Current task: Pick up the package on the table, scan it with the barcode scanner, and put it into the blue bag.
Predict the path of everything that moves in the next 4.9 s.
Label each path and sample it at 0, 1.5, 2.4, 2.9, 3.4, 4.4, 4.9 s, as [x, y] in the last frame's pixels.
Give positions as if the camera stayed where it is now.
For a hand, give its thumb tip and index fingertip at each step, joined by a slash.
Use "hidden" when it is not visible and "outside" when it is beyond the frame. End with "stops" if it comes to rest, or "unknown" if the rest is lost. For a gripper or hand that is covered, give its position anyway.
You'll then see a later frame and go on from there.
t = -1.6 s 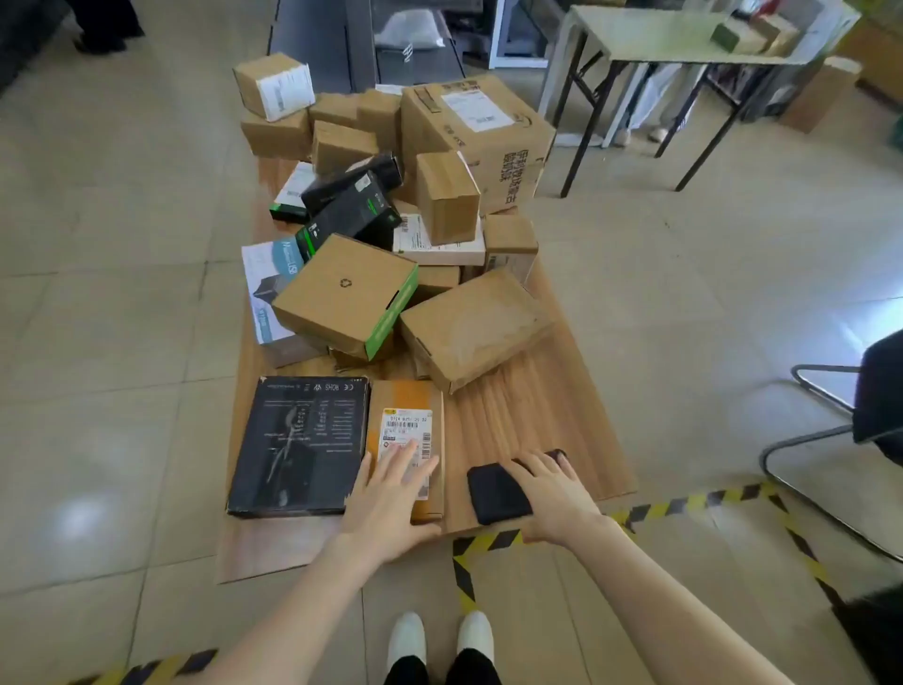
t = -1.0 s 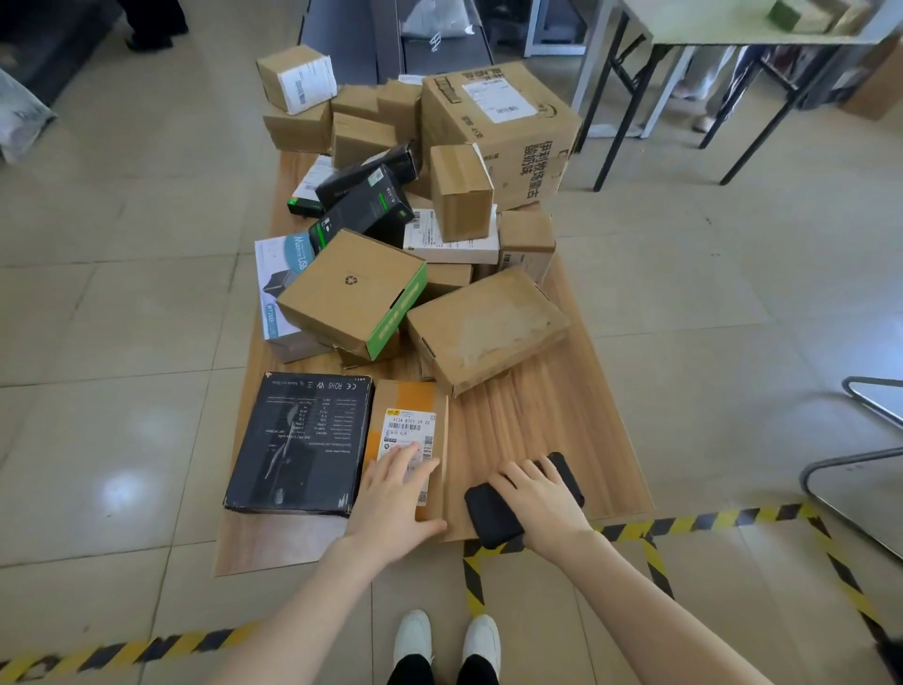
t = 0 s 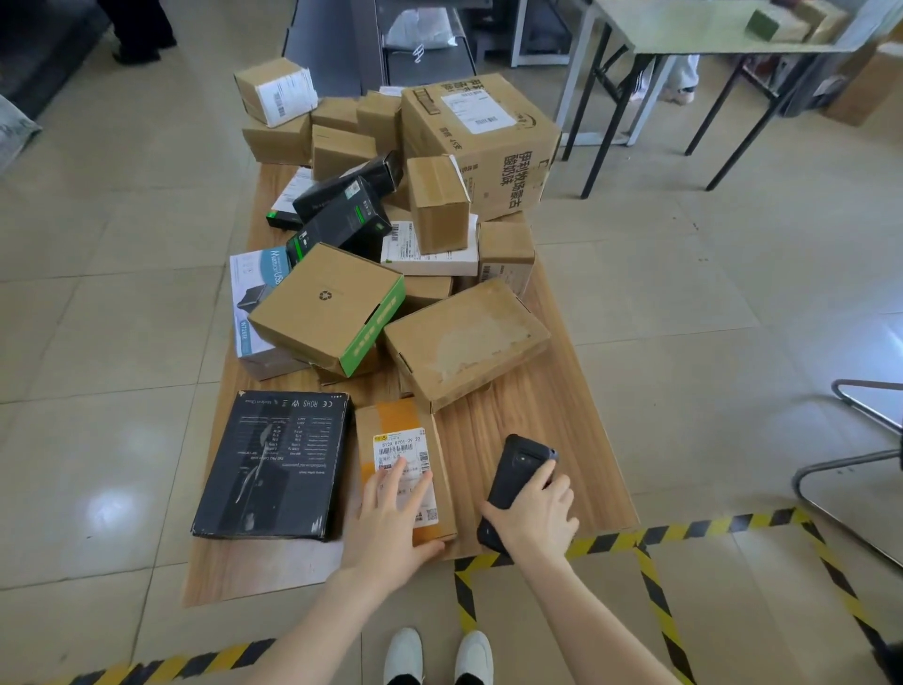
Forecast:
black handheld barcode scanner: [515, 491] [539, 489] [570, 475] [587, 499] [599, 486] [92, 680] outside
small cardboard box with orange tape: [404, 472] [443, 512] [441, 480] [448, 483] [450, 489] outside outside
left hand: [446, 534]/[426, 463] [394, 506]/[440, 434] [404, 524]/[413, 429] [431, 541]/[426, 443] [448, 553]/[428, 454] outside unknown
right hand: [482, 498]/[556, 456] [541, 523]/[547, 451] [577, 518]/[576, 449] [599, 543]/[575, 462] [608, 527]/[583, 445] outside/[76, 630] outside

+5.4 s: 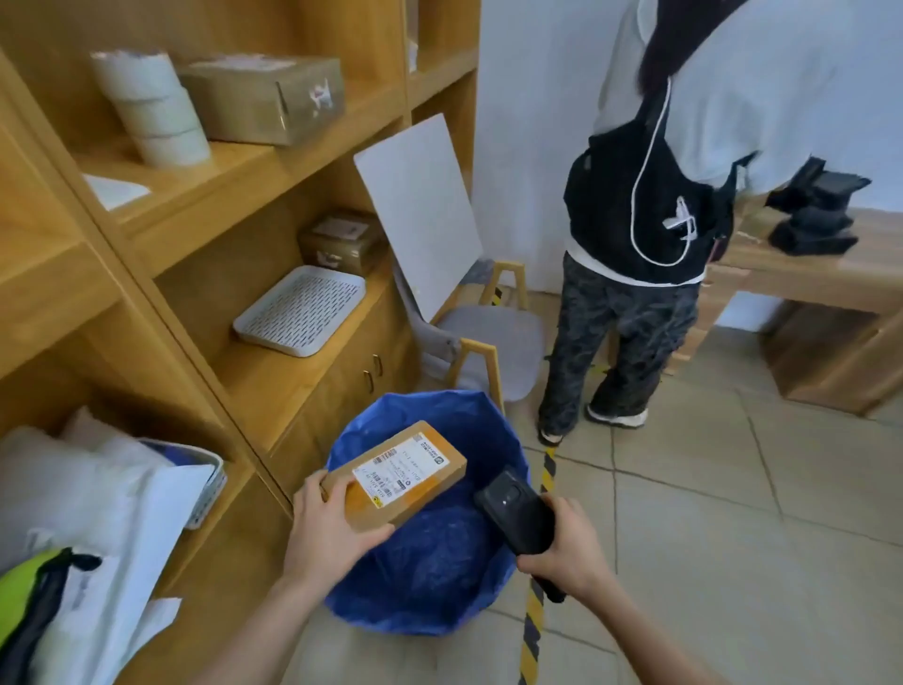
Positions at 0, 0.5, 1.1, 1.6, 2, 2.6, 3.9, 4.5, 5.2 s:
black handheld barcode scanner: [521, 523] [470, 475] [454, 510] [450, 523] [452, 510] [485, 500] hidden hidden hidden
small cardboard box with orange tape: [395, 475] [393, 459] [414, 501] [421, 526] [427, 542] [427, 542] hidden hidden hidden
left hand: [395, 526]/[356, 472] [399, 484]/[363, 455] [422, 516]/[395, 499] [428, 537]/[405, 506] [415, 510]/[406, 496] [434, 477]/[438, 461] unknown
right hand: [515, 561]/[533, 501] [456, 497]/[483, 467] [438, 524]/[466, 514] [435, 536]/[462, 529] [436, 525]/[464, 516] [466, 522]/[500, 504] unknown

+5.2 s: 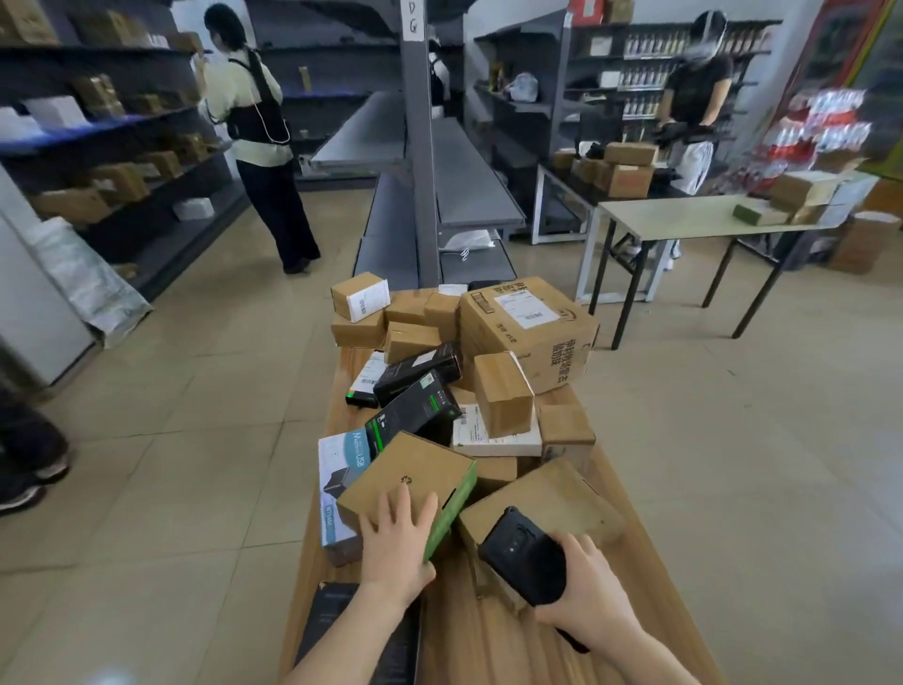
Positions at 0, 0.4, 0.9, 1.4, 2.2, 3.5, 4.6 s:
black handheld barcode scanner: [529, 566] [513, 529] [466, 511] [436, 516] [455, 529] [457, 537] [491, 533]
cardboard box with green sides: [409, 491] [409, 461] [350, 447] [327, 461] [356, 501] [358, 510] [369, 492]
left hand: [433, 557]/[431, 487] [407, 491]/[412, 445] [327, 454]/[326, 426] [294, 464]/[288, 439] [366, 524]/[334, 469] [363, 559]/[323, 487] [371, 523]/[344, 453]
right hand: [525, 607]/[538, 531] [510, 566]/[519, 496] [461, 548]/[474, 479] [436, 552]/[449, 483] [452, 564]/[463, 492] [455, 573]/[465, 501] [489, 568]/[489, 498]

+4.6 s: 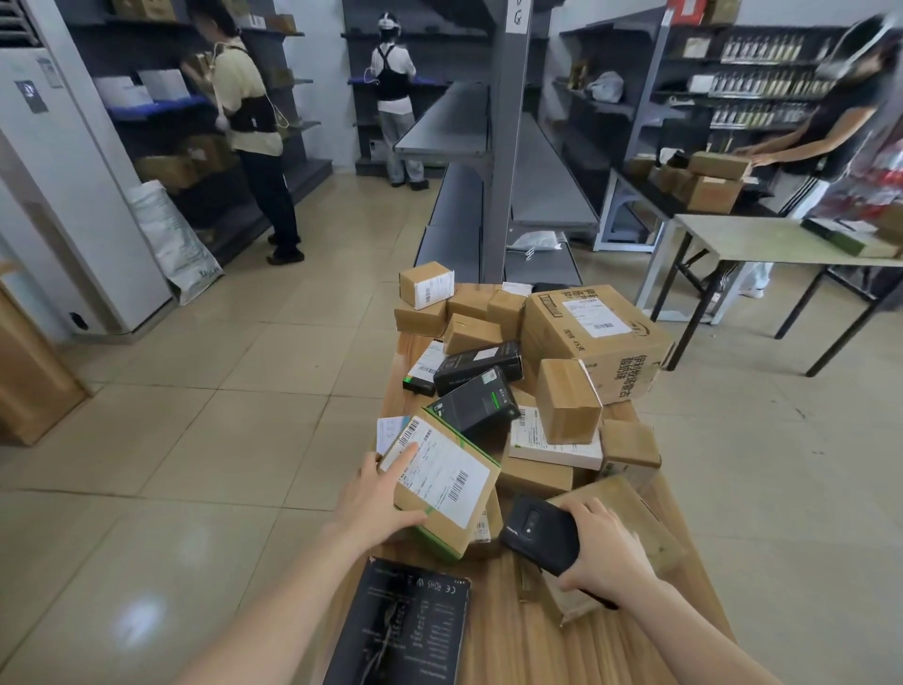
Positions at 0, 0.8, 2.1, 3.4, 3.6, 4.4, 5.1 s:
black handheld barcode scanner: [550, 541] [460, 502] outside outside outside outside outside
cardboard box with green sides: [439, 480] [420, 489] outside outside outside outside hidden
left hand: [431, 510]/[411, 437] [404, 538]/[383, 461] outside unknown
right hand: [547, 576]/[551, 505] [445, 531]/[478, 483] outside outside outside outside outside

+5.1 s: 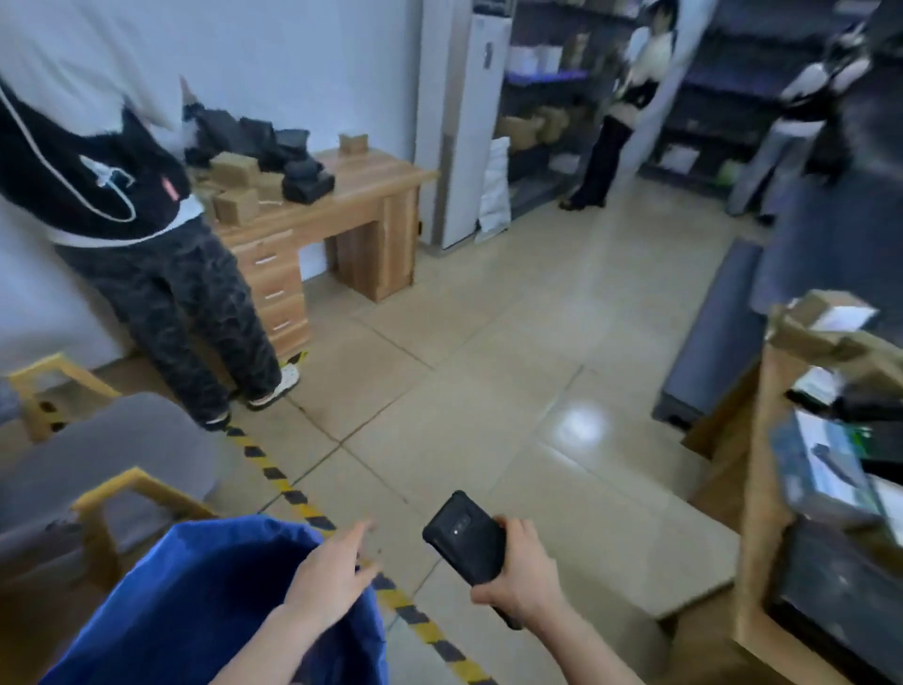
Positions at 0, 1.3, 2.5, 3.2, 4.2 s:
black handheld barcode scanner: [473, 548] outside outside outside outside
flat black box: [840, 600] outside outside outside outside
left hand: [382, 558]/[380, 519] outside/[893, 582] outside [827, 558]/[816, 504] outside/[866, 575]
right hand: [472, 592]/[491, 525] outside outside outside outside

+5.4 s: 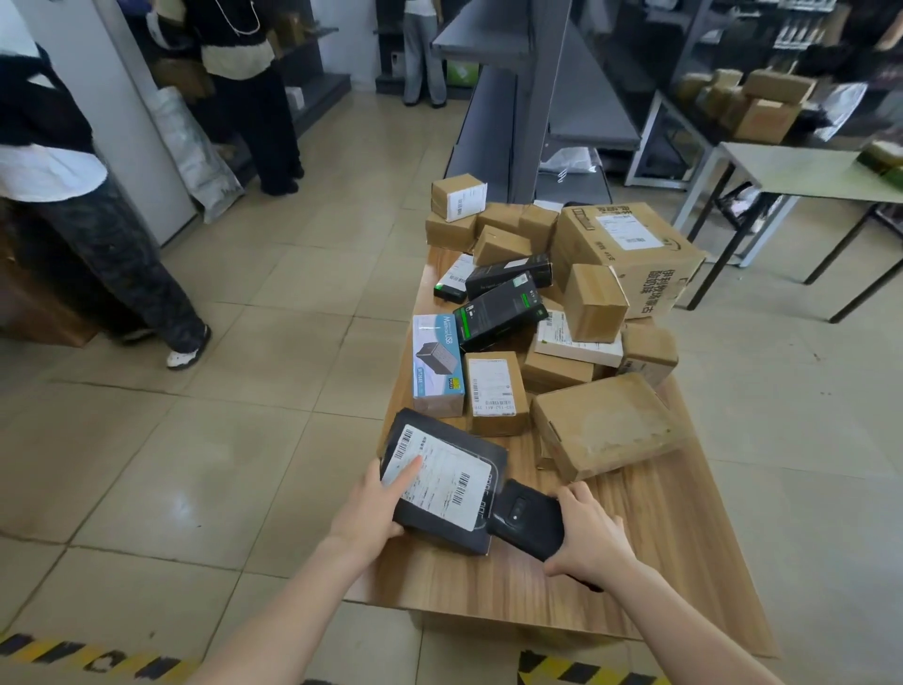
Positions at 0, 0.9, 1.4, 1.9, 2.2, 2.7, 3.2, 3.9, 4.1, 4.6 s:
black handheld barcode scanner: [536, 525] [524, 519] [399, 489] [148, 600] outside outside outside outside outside outside
flat black box: [443, 479] [418, 482] [259, 492] outside outside outside outside outside outside outside
left hand: [421, 494]/[405, 463] [388, 531]/[389, 461] [264, 548]/[236, 488] outside outside outside outside outside outside outside
right hand: [536, 565]/[546, 498] [515, 559]/[535, 498] [388, 527]/[407, 462] [163, 645]/[148, 564] outside outside outside outside outside outside

